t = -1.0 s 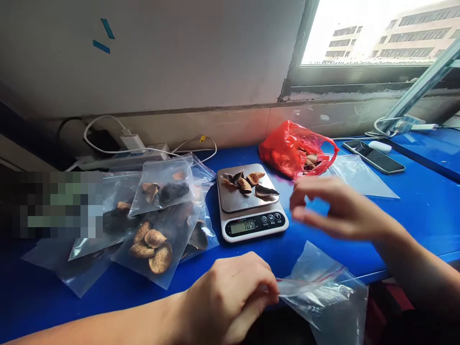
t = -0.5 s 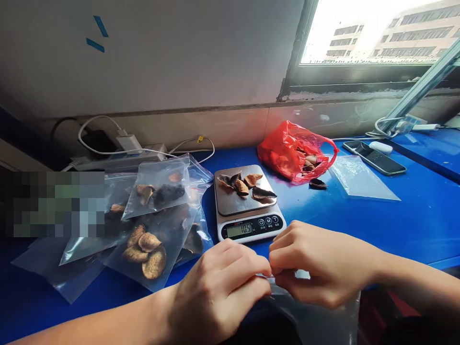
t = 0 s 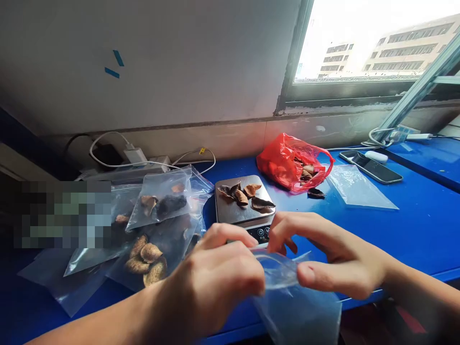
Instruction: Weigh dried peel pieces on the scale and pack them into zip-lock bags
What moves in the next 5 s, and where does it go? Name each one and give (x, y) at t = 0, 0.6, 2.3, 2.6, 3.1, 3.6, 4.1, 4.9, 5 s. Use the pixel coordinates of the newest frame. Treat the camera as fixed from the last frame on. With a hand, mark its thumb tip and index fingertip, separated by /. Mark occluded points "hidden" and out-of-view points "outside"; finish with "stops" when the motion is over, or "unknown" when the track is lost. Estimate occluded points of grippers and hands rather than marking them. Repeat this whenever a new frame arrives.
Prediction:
clear zip-lock bag: (296, 305) (228, 278) (249, 293) (237, 295) (206, 235) (214, 242) (214, 243) (210, 238) (210, 236)
left hand: (249, 274)/(258, 297) (231, 220)/(230, 219) outside/(278, 262) (249, 319)/(270, 243) (221, 252)/(218, 189) (229, 251)/(231, 199) (230, 250)/(234, 205) (234, 246)/(223, 192) (233, 245)/(224, 193)
right hand: (285, 279)/(274, 266) (277, 247)/(286, 246) unknown

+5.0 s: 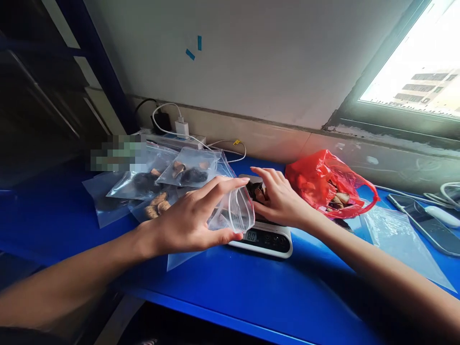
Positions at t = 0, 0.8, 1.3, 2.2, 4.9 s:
bunch of dried peel pieces: (259, 194) (263, 189) (265, 186) (253, 206) (221, 229)
left hand: (240, 232)/(248, 181) (238, 229)/(248, 183) (239, 229)/(243, 179) (257, 231)/(243, 177) (218, 171)/(215, 176)
right hand: (250, 202)/(251, 172) (250, 190)/(252, 187) (250, 193)/(257, 190) (256, 181)/(242, 184) (389, 219)/(389, 217)

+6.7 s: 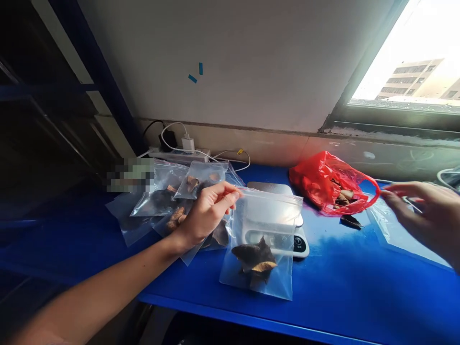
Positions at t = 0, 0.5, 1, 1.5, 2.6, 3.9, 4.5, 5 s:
clear zip-lock bag: (262, 241) (261, 293) (263, 285) (270, 280) (269, 276) (262, 230) (183, 165) (195, 166)
bunch of dried peel pieces: (255, 261) (251, 308) (255, 302) (264, 291) (263, 287) (258, 240) (182, 179) (197, 170)
left hand: (239, 195)/(241, 202) (245, 229)/(246, 238) (251, 233)/(248, 242) (246, 229)/(244, 239) (246, 225)/(246, 234) (230, 198)/(236, 205) (157, 130)/(156, 135) (197, 161)/(190, 148)

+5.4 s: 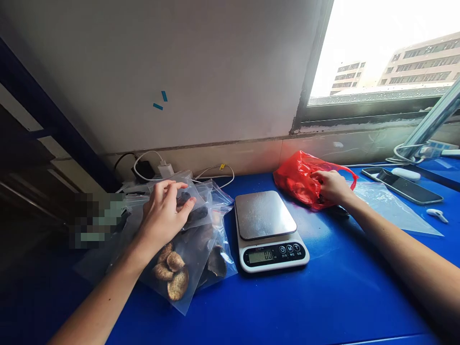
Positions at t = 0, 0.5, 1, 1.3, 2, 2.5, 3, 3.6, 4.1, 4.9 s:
clear zip-lock bag: (183, 195) (177, 202) stops
bunch of dried peel pieces: (183, 202) (175, 208) stops
curled dried peel piece: (316, 176) (322, 166) (277, 194) (275, 197) (252, 232) (253, 238) (251, 236) (247, 229) (246, 227) (255, 201)
left hand: (191, 198)/(186, 189) (192, 199)/(187, 189) (192, 200)/(188, 189) (193, 200)/(188, 189) (252, 234)/(246, 213) (257, 247)/(250, 217) (255, 247)/(247, 215) (243, 247)/(245, 216) (241, 240)/(245, 216) (256, 206)/(257, 191)
right hand: (319, 185)/(311, 181) (324, 169)/(322, 167) (283, 194)/(281, 196) (280, 198)/(275, 197) (261, 233)/(251, 229) (259, 240)/(241, 229) (258, 240)/(244, 233) (263, 234)/(256, 224) (279, 225)/(270, 222) (323, 167)/(327, 160)

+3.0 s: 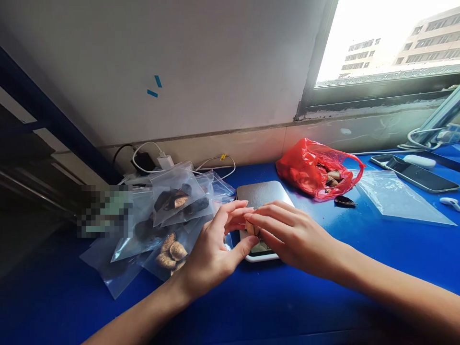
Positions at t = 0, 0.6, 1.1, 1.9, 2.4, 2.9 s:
curled dried peel piece: (252, 227) (248, 221) (246, 218) (256, 192) (248, 194) (248, 194)
left hand: (255, 238)/(248, 207) (244, 238)/(245, 207) (241, 231)/(245, 207) (257, 197)/(258, 182) (224, 210)/(231, 204) (226, 207)/(232, 202)
right hand: (259, 232)/(243, 224) (263, 225)/(256, 215) (280, 216)/(271, 213) (329, 155)/(333, 148) (346, 154)/(346, 149) (321, 152)/(315, 149)

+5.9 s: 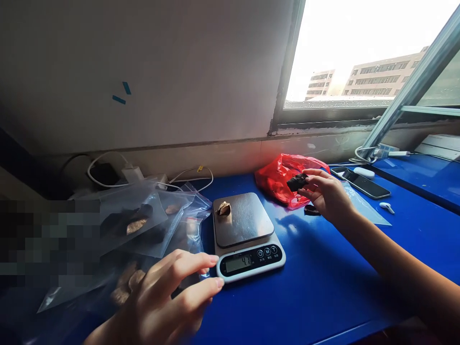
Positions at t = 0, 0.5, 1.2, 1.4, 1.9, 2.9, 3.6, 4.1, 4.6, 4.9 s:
flat dried peel piece: (297, 182) (285, 191) (264, 208) (266, 208) (251, 204) (245, 216) stops
left hand: (190, 287)/(215, 288) (191, 294)/(219, 296) (194, 304)/(219, 299) (195, 301)/(219, 300) (194, 311)/(217, 312) (198, 305)/(219, 308) (199, 306)/(219, 309) (201, 307)/(218, 314) (203, 305)/(217, 310) (203, 300)/(218, 306)
right hand: (305, 180)/(307, 174) (284, 198)/(282, 183) (274, 214)/(270, 211) (273, 213)/(270, 210) (260, 207)/(251, 202) (270, 201)/(263, 201) (300, 193)/(304, 193) (356, 169)/(351, 165) (338, 185)/(327, 182) (337, 187)/(333, 182)

